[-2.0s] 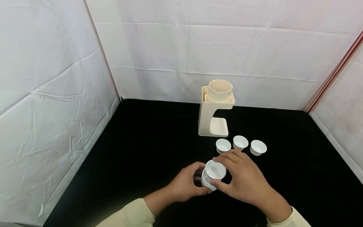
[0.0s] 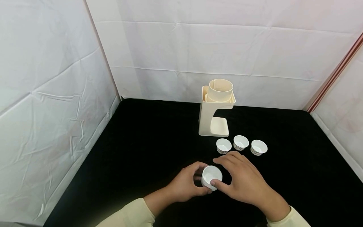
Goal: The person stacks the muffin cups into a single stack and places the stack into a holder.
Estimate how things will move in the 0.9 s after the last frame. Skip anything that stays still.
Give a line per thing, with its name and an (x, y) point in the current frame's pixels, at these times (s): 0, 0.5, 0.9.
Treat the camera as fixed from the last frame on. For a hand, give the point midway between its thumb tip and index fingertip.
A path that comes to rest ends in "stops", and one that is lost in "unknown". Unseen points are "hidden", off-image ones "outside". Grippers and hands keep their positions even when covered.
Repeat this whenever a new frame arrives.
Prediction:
right hand: (208, 169) (213, 158) (217, 152)

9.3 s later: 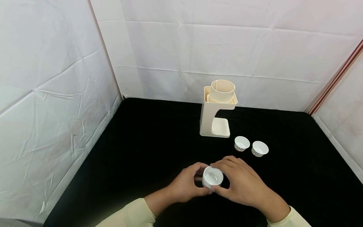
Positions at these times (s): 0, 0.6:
right hand: (207, 175) (211, 167)

